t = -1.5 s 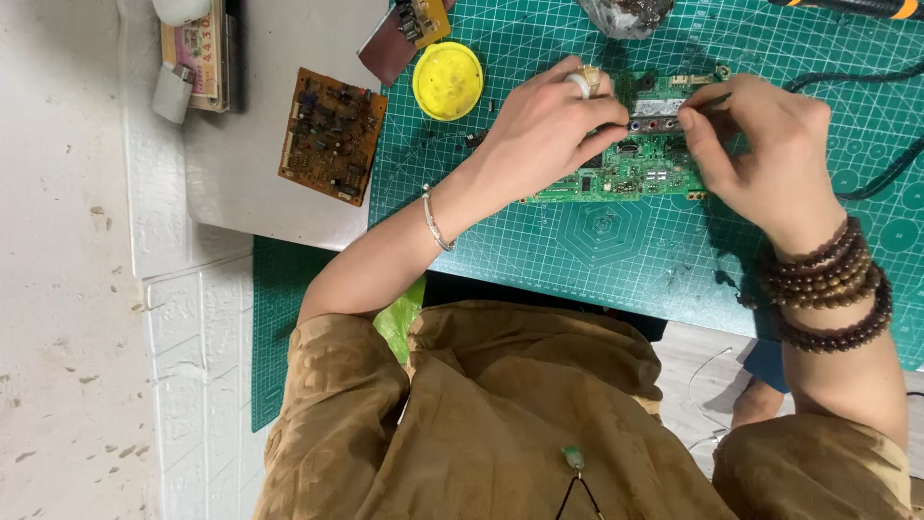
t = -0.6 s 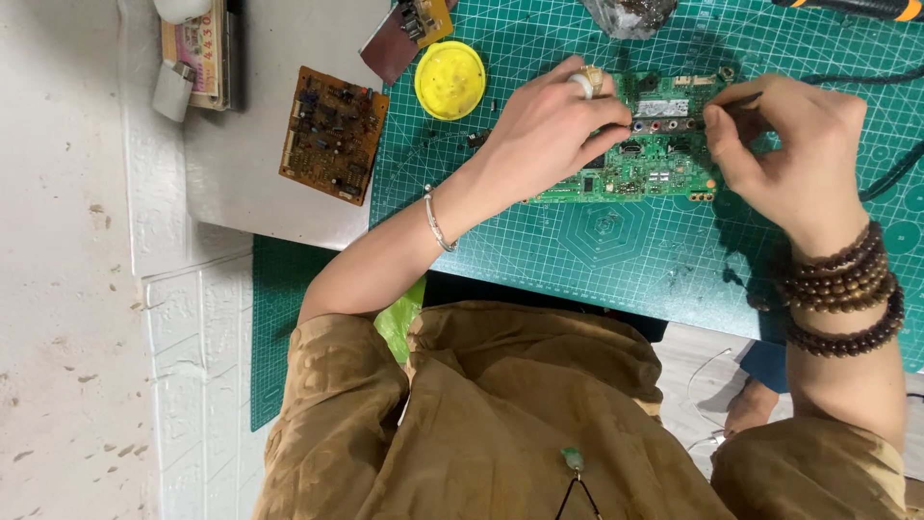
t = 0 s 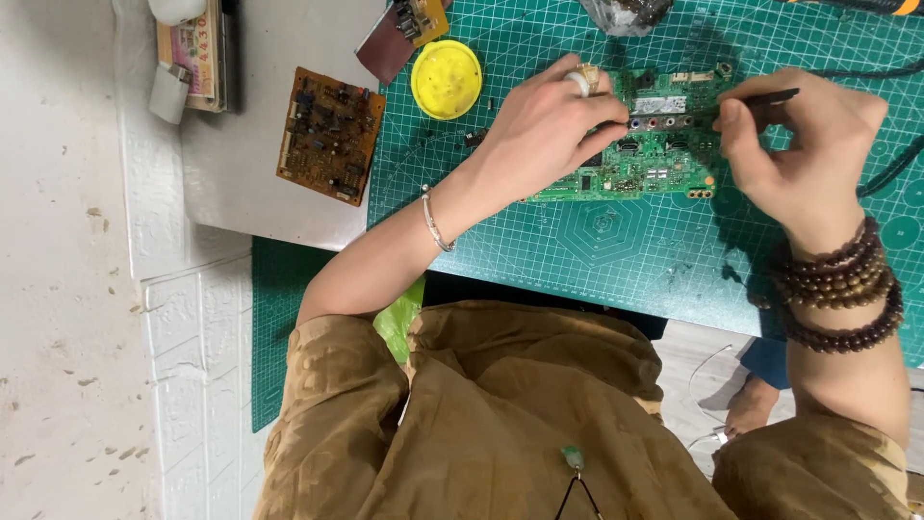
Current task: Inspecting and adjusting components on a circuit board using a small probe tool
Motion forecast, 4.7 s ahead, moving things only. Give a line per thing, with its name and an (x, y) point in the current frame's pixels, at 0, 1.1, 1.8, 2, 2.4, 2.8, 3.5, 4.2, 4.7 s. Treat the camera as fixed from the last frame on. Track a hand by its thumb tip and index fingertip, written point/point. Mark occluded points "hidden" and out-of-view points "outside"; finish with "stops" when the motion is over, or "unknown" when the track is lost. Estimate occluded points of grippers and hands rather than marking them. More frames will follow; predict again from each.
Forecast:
thin black probe tool: (754, 100) (739, 102) (676, 115) (673, 116) (701, 111) (678, 114) (653, 116) stops
right hand: (723, 102)/(720, 109) (712, 100)/(711, 104) (667, 120)/(671, 113) (660, 125)/(667, 115) (684, 110)/(685, 111) (660, 121)/(665, 112) (637, 135)/(649, 89) (671, 136)/(679, 96) (662, 152)/(739, 78)

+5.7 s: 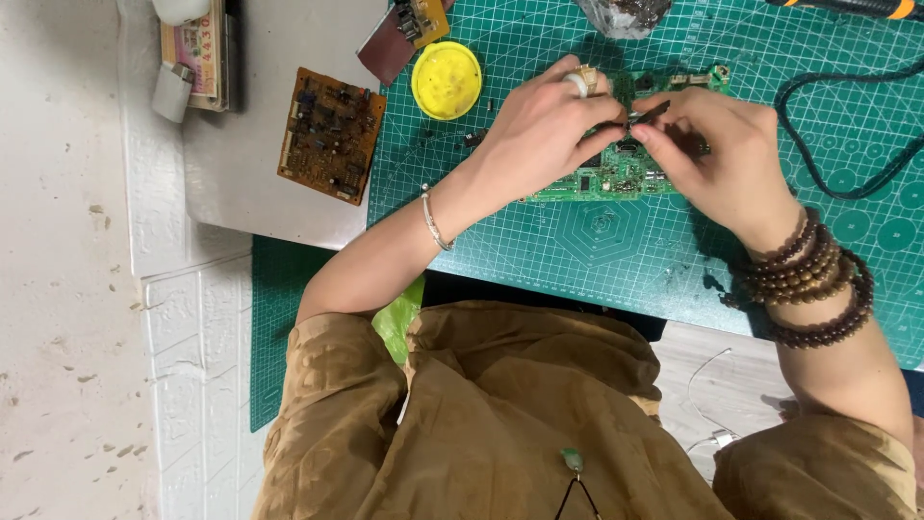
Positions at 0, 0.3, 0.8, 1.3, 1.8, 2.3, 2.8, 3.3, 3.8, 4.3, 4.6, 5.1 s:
thin black probe tool: (648, 114) (672, 110) (671, 111) (678, 117) (680, 122) (678, 121) (680, 114) (666, 114) (649, 114) (647, 116) (637, 121) (637, 121)
right hand: (634, 133)/(661, 134) (652, 120)/(657, 108) (653, 120)/(656, 106) (662, 120)/(665, 116) (665, 120)/(667, 121) (661, 124)/(665, 116) (663, 119)/(665, 112) (647, 121)/(655, 113) (643, 129)/(694, 42) (657, 144)/(667, 86) (648, 146)/(653, 92) (647, 136)/(650, 86)

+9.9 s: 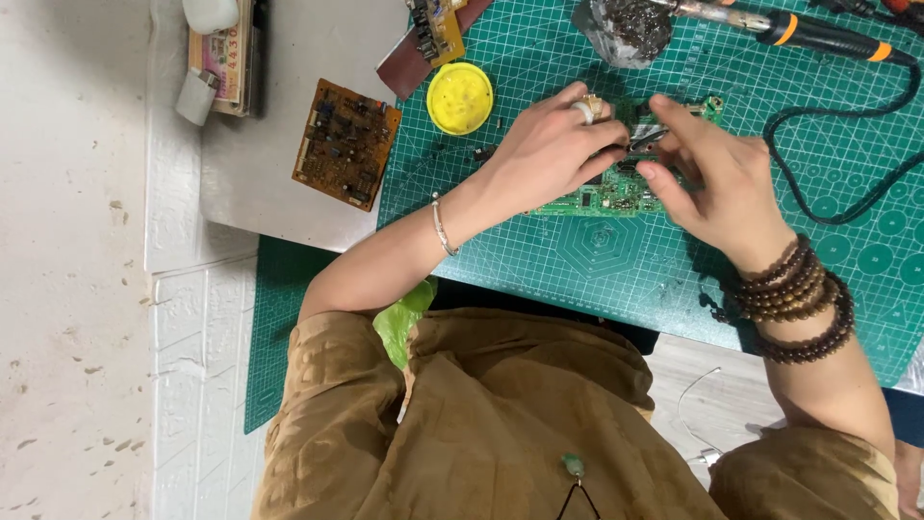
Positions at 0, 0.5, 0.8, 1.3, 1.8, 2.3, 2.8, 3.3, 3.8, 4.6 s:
right hand: (643, 167)/(657, 104) (642, 158)/(652, 150) (641, 154)/(653, 151) (651, 146)/(644, 127) (645, 152)/(648, 128) (642, 145)/(653, 124) (640, 144)/(681, 170) (640, 148)/(676, 171) (642, 148)/(657, 106) (643, 173)/(692, 111)

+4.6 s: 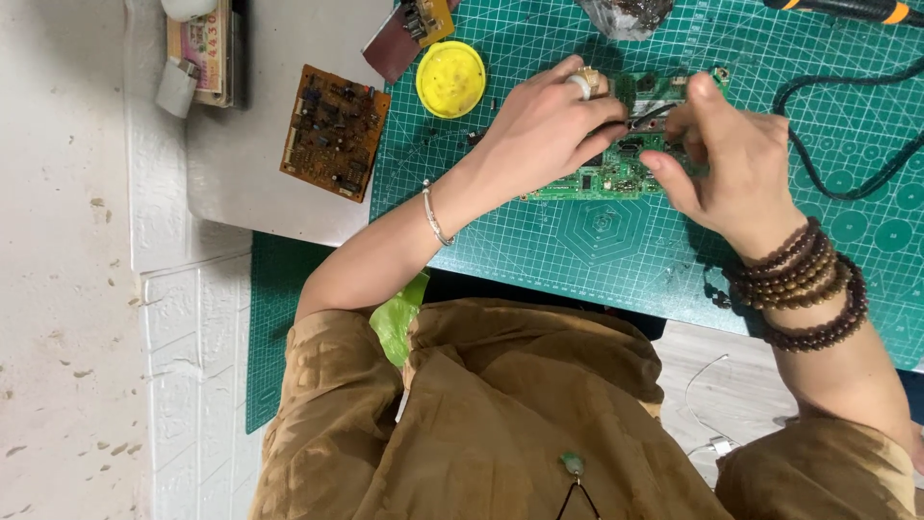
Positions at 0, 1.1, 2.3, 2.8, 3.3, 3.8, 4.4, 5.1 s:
thin black probe tool: (653, 114) (654, 115) (658, 111) (660, 111) (660, 107) (699, 94) (705, 103) (694, 118)
right hand: (646, 153)/(699, 82) (648, 126)/(659, 84) (636, 116)/(683, 150) (638, 111)/(676, 152) (633, 107)/(671, 145) (670, 93)/(690, 134) (667, 100)/(689, 144) (665, 113)/(675, 132)

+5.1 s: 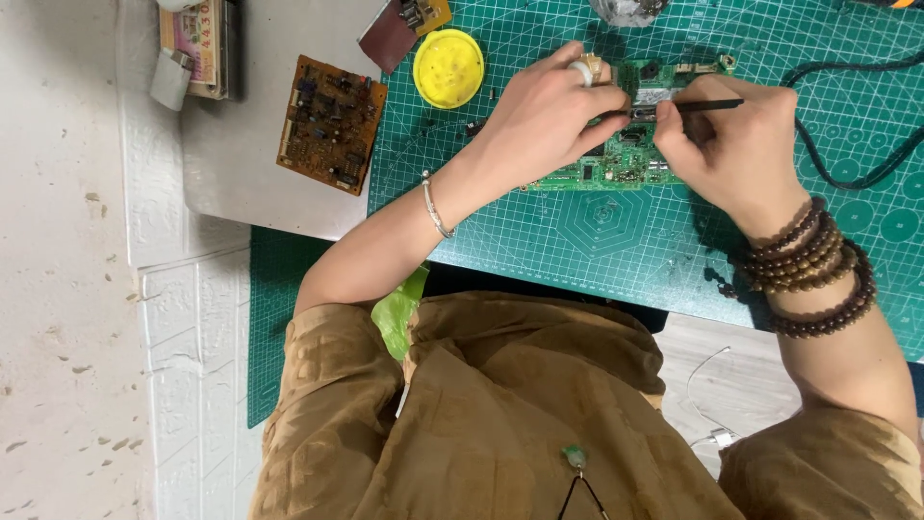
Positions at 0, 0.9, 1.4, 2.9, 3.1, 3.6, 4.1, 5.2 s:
thin black probe tool: (694, 105) (675, 102) (653, 102) (654, 104) (653, 101) (656, 104) (652, 102) (641, 106)
right hand: (665, 100)/(675, 120) (647, 103)/(660, 99) (631, 120)/(652, 61) (681, 109)/(676, 76) (682, 114)/(677, 70) (686, 113)/(681, 86) (687, 112)/(685, 65) (659, 137)/(662, 88)

